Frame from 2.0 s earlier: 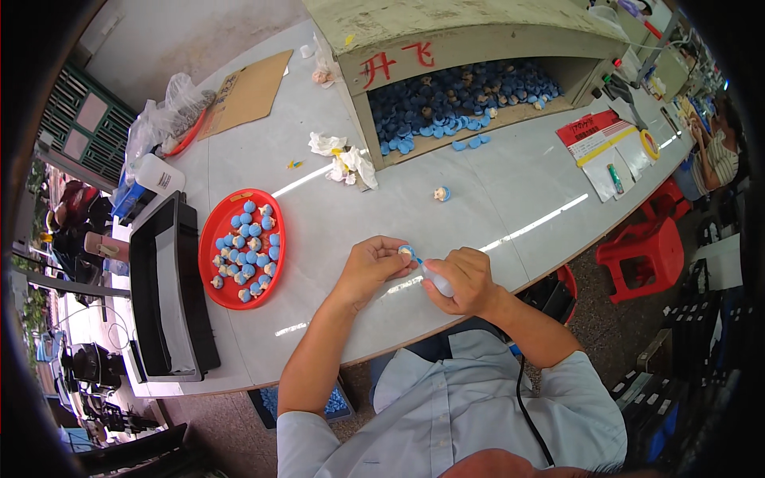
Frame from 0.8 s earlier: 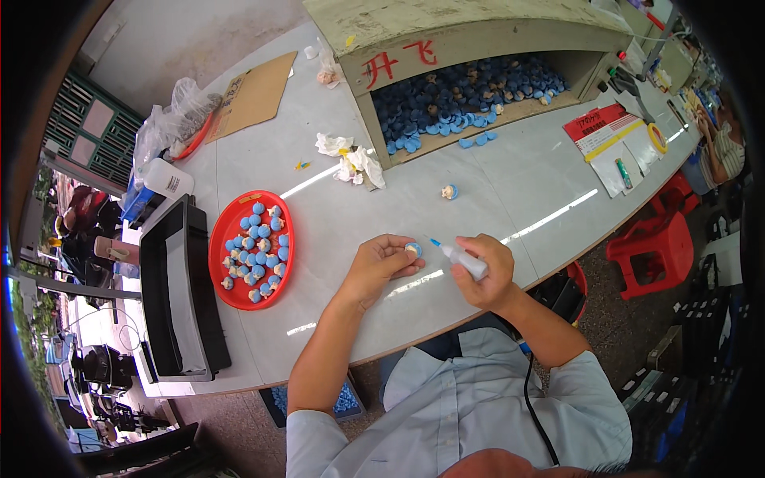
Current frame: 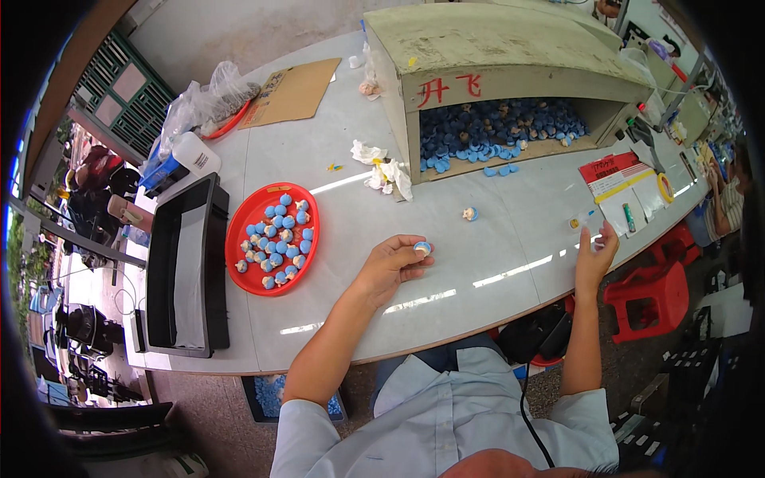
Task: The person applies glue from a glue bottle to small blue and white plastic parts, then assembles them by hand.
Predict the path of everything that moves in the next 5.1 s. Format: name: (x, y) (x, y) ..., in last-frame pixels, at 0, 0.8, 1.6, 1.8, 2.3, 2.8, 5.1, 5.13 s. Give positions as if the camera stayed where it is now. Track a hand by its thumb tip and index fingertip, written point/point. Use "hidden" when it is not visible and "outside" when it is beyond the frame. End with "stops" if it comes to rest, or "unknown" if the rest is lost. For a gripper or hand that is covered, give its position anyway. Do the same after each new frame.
blue and white toy head: (422, 249) (420, 236) (422, 232) (425, 235) (427, 237) (428, 240) (428, 244) (424, 246)
small blue plastic cap: (490, 172) (451, 203) (425, 225) (425, 229) (425, 235) (425, 237) hidden hidden
left hand: (423, 251)/(424, 242) (420, 237)/(416, 229) (411, 229)/(418, 228) (414, 232)/(421, 229) (418, 236)/(423, 231) stops
right hand: (583, 228)/(595, 220) (460, 198)/(456, 190) (434, 230)/(426, 218) (433, 234)/(429, 221) (433, 240)/(430, 229) (434, 242)/(431, 231) (437, 228)/(448, 239) (429, 227)/(440, 239)

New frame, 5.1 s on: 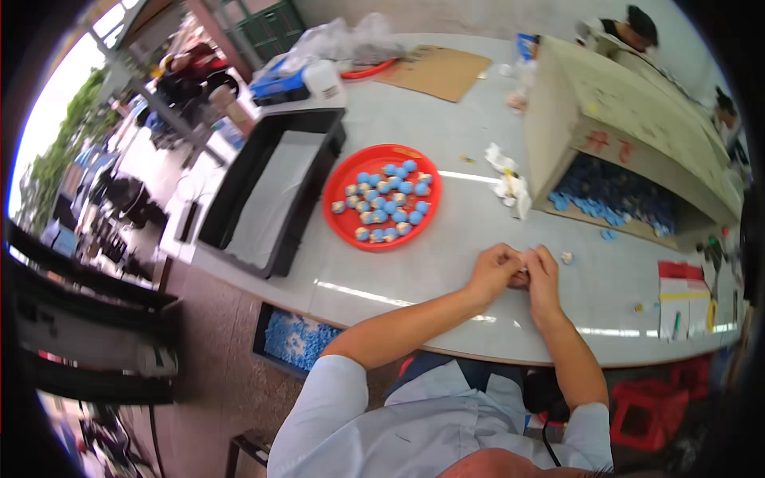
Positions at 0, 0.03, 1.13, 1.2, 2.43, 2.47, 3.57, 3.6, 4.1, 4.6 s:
right hand: (537, 257)/(542, 272) (531, 253)/(536, 269) (529, 258)/(523, 252) (528, 259)/(522, 253) stops

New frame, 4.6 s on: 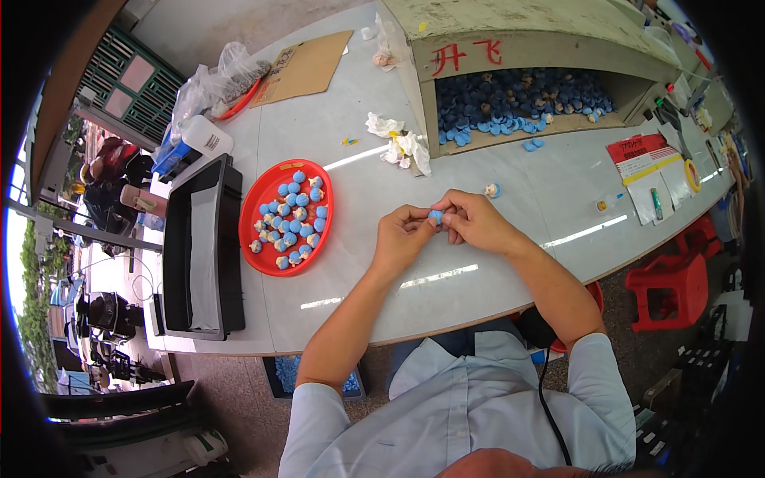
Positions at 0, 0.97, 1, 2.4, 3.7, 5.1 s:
clear glue bottle with blue tip: (605, 204) (605, 204) (605, 204) (605, 204) (605, 204) (484, 252)
blue and white toy head: (435, 217) (433, 217) (432, 217) (411, 202) hidden hidden
blue and white toy head: (493, 190) (493, 190) (493, 190) (493, 190) (439, 227) (452, 244)
small blue plastic cap: (435, 215) (434, 214) (433, 214) (410, 200) hidden hidden
left hand: (433, 218)/(434, 213) (423, 207)/(422, 199) (424, 207)/(423, 199) (422, 208)/(411, 194) (440, 224)/(444, 217) (453, 246)/(456, 237)
right hand: (446, 216)/(437, 214) (443, 214)/(434, 210) (443, 214)/(434, 211) (450, 201)/(442, 191) (590, 215)/(618, 211) (475, 252)/(478, 237)

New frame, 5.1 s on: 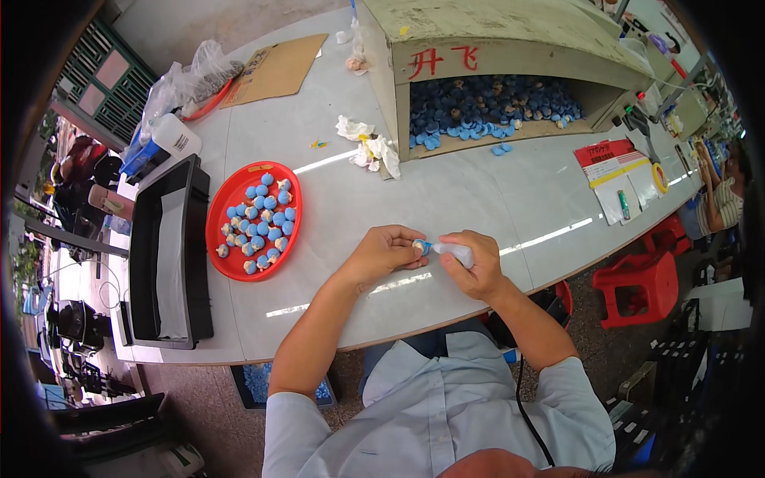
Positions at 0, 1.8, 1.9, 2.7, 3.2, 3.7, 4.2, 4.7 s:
clear glue bottle with blue tip: (455, 252) (462, 256) (472, 242) (570, 206) stops
blue and white toy head: (421, 246) (413, 241) (410, 238) (410, 230) (411, 231) (404, 215) (396, 210) (392, 208)
small blue plastic cap: (497, 151) (497, 151) (497, 151) (497, 151) (499, 153) (448, 165) (405, 211) (398, 214)
left hand: (422, 248)/(425, 240) (415, 239)/(418, 233) (408, 236)/(414, 231) (409, 230)/(412, 223) (411, 234)/(411, 223) (406, 218)/(400, 211) (397, 211)/(392, 204) (390, 208)/(388, 204)
right hand: (445, 253)/(448, 239) (450, 255)/(455, 239) (463, 246)/(469, 225) (581, 214)/(592, 208) (505, 162)/(508, 153) (458, 162)/(461, 162) (411, 199)/(411, 205) (408, 218)/(403, 204)

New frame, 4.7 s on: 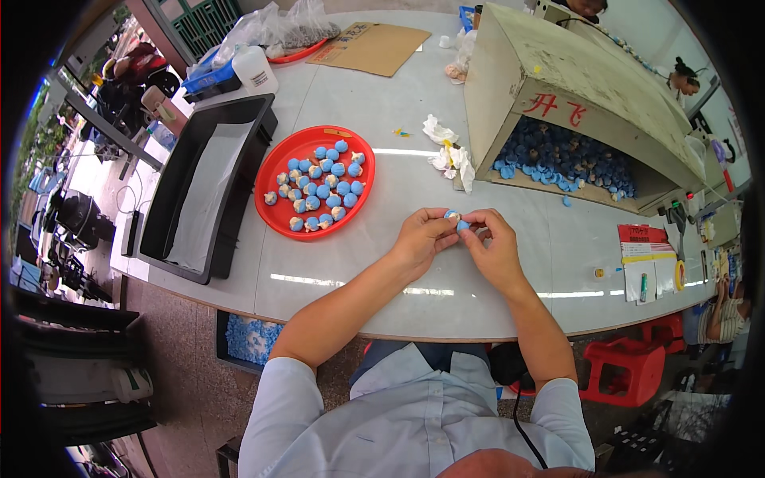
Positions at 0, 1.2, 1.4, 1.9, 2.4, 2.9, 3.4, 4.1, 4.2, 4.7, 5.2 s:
blue and white toy head: (452, 217) (471, 225) (470, 227) (472, 227) (464, 227) (467, 235) (470, 238) (469, 234) (470, 229) (464, 219) (459, 223)
left hand: (453, 217)/(450, 212) (463, 223)/(468, 220) (463, 224)/(467, 220) (464, 224)/(469, 219) (456, 216)/(457, 224) (466, 223)/(465, 229) (468, 226)/(468, 230) (468, 225)/(468, 228) (468, 224)/(468, 225) (458, 213)/(457, 208) (456, 224)/(456, 216)
right hand: (466, 231)/(467, 218) (480, 228)/(478, 215) (479, 230)/(476, 217) (477, 229)/(476, 215) (472, 218)/(467, 229) (473, 216)/(475, 235) (474, 220)/(478, 238) (475, 216)/(478, 236) (477, 212)/(476, 228) (477, 219)/(470, 212) (469, 226)/(463, 217)

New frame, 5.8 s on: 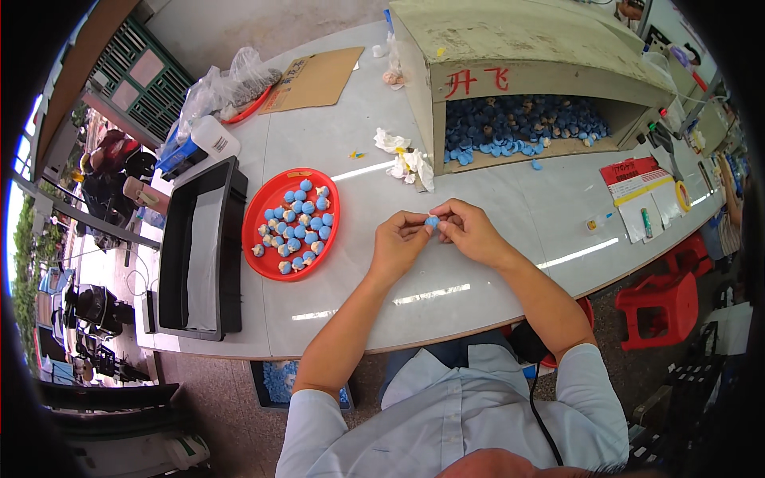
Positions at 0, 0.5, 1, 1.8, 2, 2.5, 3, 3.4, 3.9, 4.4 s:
clear glue bottle with blue tip: (595, 223) (595, 223) (595, 223) (595, 223) (595, 223) (595, 223) (595, 223) (538, 212) (488, 250) (482, 260)
blue and white toy head: hidden hidden hidden hidden (452, 200) (411, 208) (411, 212) (437, 240) (446, 250) (450, 258)
left hand: (431, 226)/(428, 218) (431, 222)/(426, 212) (300, 205)/(312, 190) (382, 203)/(388, 198) (433, 226)/(434, 221) (414, 215)/(408, 198) (420, 218)/(416, 203) (441, 240)/(441, 230) (449, 252)/(449, 242) (452, 260)/(455, 249)
right hand: (441, 224)/(434, 216) (445, 218)/(440, 207) (490, 179)/(487, 169) (523, 130)/(523, 122) (486, 187)/(487, 181) (457, 230)/(453, 202) (593, 224)/(618, 216) (527, 214)/(535, 201) (483, 255)/(481, 240) (476, 263)/(478, 250)

